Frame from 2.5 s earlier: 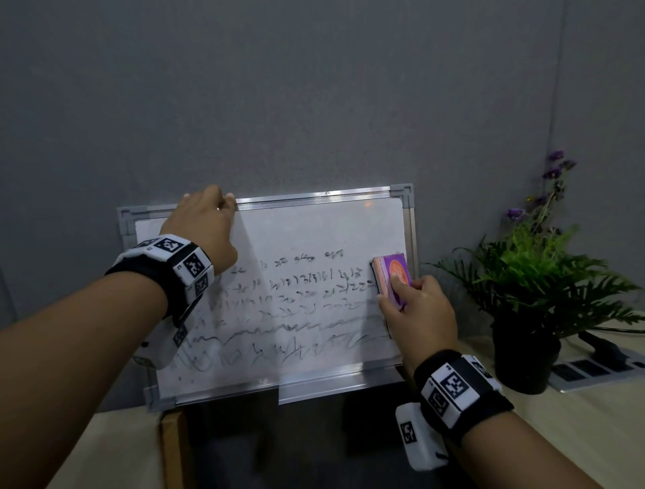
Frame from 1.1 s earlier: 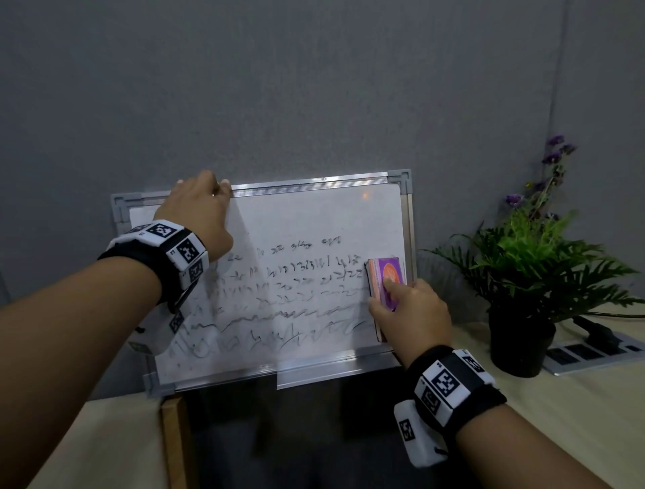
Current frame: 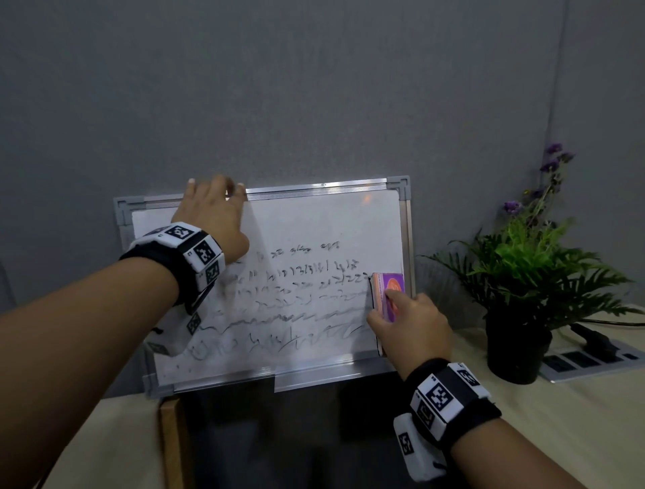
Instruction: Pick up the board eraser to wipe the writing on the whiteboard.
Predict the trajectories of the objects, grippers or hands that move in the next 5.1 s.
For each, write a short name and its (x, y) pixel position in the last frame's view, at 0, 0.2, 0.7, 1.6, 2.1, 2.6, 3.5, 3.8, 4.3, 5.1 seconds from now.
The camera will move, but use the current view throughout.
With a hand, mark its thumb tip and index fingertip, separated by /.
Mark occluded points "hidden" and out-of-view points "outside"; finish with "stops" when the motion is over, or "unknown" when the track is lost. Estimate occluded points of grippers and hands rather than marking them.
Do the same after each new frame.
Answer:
purple and orange board eraser: (389, 302) (385, 297) (380, 302) (385, 301) (383, 310) (378, 306) (377, 289) (383, 283) (374, 278) (367, 270)
left hand: (235, 234)/(241, 183) (246, 241)/(246, 186) stops
right hand: (372, 309)/(387, 293) (368, 306)/(382, 286) (366, 311)/(378, 286) (372, 303)/(388, 287) (369, 313)/(386, 301) (365, 316)/(378, 300) (376, 311)/(371, 293) (382, 305)/(377, 284) (372, 303)/(368, 282) (369, 299)/(363, 278)

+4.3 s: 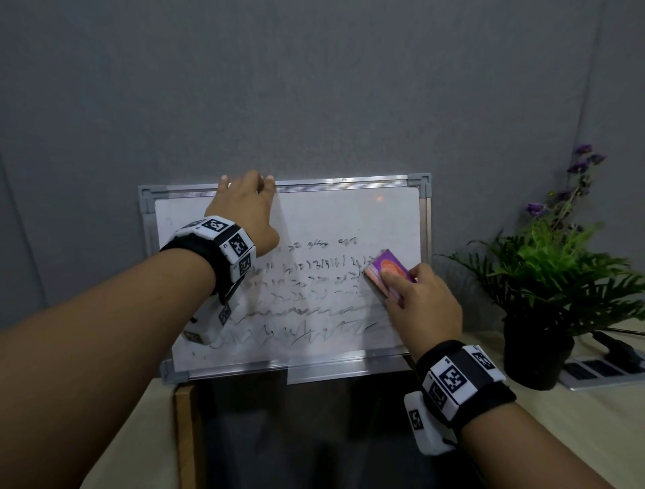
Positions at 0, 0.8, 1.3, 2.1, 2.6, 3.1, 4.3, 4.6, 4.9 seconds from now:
purple and orange board eraser: (391, 275) (384, 267) (376, 261) (376, 262) (375, 249) (368, 243) (364, 266) (370, 251) (374, 262)
right hand: (388, 300)/(385, 279) (386, 295)/(380, 275) (377, 285)/(374, 267) (371, 284)/(374, 269) (374, 274)/(372, 255) (370, 264)/(368, 248) (359, 293)/(364, 278) (368, 279)/(369, 263) (363, 283)/(373, 272)

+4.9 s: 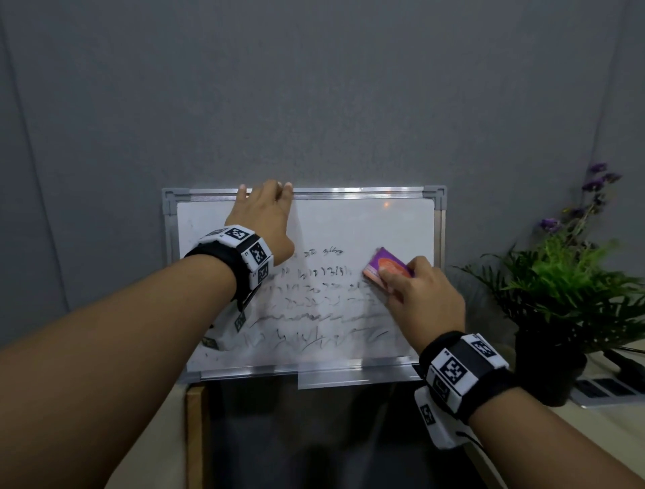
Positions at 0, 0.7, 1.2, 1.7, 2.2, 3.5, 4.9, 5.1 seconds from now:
purple and orange board eraser: (388, 271) (356, 254) (343, 258) (336, 262) (332, 263) (315, 257) (288, 244) (292, 257)
left hand: (280, 237)/(288, 182) (238, 237)/(242, 183) (237, 238)/(245, 183) (227, 238)/(232, 182) (221, 239)/(228, 184) (217, 239)/(230, 184) stops
right hand: (377, 292)/(386, 281) (354, 277)/(354, 264) (335, 283)/(342, 271) (329, 290)/(335, 275) (332, 292)/(330, 276) (309, 280)/(315, 270) (291, 274)/(287, 258) (298, 288)/(293, 270)

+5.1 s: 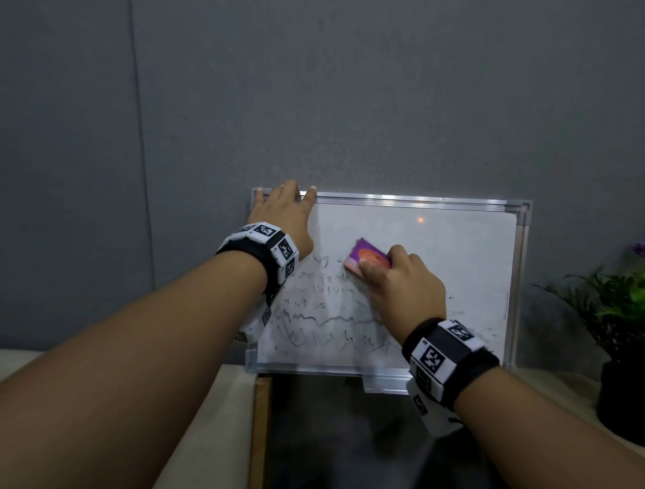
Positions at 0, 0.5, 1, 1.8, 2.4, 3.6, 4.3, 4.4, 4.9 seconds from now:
purple and orange board eraser: (370, 261) (370, 256) (364, 260) (341, 259) (344, 266) (328, 248) (325, 259) (326, 246) (318, 241)
left hand: (298, 240)/(313, 187) (290, 237)/(314, 187) (283, 236)/(292, 184) (275, 230)/(293, 185) (274, 232)/(292, 185) (273, 234)/(293, 185) (271, 230)/(281, 184) (271, 229)/(282, 184) (266, 224)/(283, 186)
right hand: (374, 292)/(370, 274) (373, 288)/(371, 269) (367, 292)/(366, 276) (346, 291)/(346, 274) (353, 299)/(348, 278) (338, 285)/(332, 263) (337, 294)/(330, 275) (337, 281)/(331, 262) (326, 277)/(322, 261)

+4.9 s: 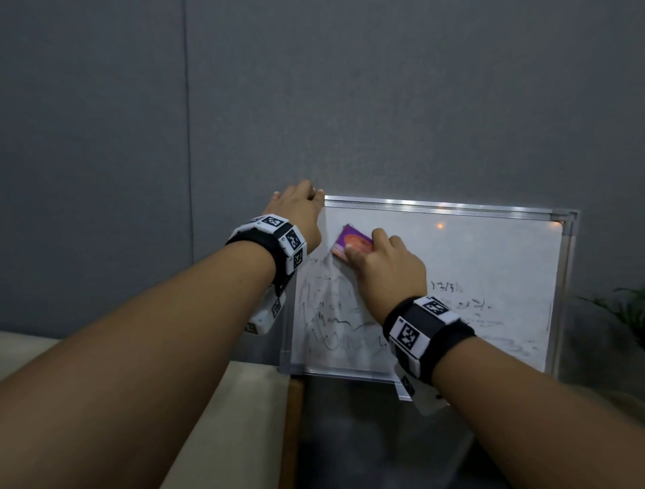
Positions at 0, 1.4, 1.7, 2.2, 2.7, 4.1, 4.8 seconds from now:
purple and orange board eraser: (355, 246) (339, 252) (328, 280) (326, 281) (333, 280) (369, 280) (378, 261)
right hand: (362, 282)/(359, 266) (352, 286)/(346, 271) (344, 308)/(334, 291) (339, 306)/(333, 293) (347, 310)/(341, 293) (386, 313)/(375, 294) (387, 297)/(384, 281)

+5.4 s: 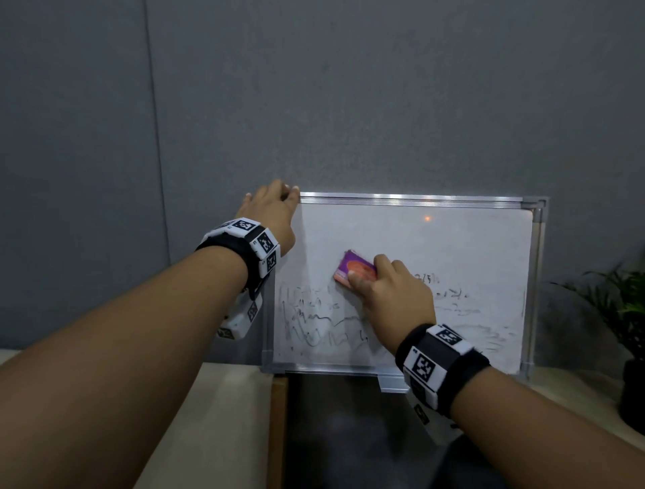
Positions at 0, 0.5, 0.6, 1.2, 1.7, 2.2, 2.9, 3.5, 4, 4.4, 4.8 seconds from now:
purple and orange board eraser: (358, 272) (368, 277) (379, 278) (384, 258) (405, 262) (399, 263) (363, 276) (404, 282) (405, 280) (409, 270) (435, 271)
left hand: (276, 229)/(294, 185) (277, 230)/(295, 186) (277, 229)/(294, 185) (277, 229)/(296, 185) (279, 228)/(296, 184) (278, 228)/(295, 185) (279, 230)/(296, 185) (312, 239)/(320, 181) (349, 243)/(358, 187) (374, 227)/(359, 186) (377, 222)/(359, 185)
right hand: (370, 305)/(363, 288) (381, 310)/(372, 290) (385, 311)/(382, 292) (391, 292)/(387, 275) (405, 290)/(406, 275) (402, 298)/(399, 279) (376, 315)/(368, 295) (405, 316)/(408, 298) (406, 311)/(406, 295) (411, 304)/(411, 286) (427, 298)/(432, 284)

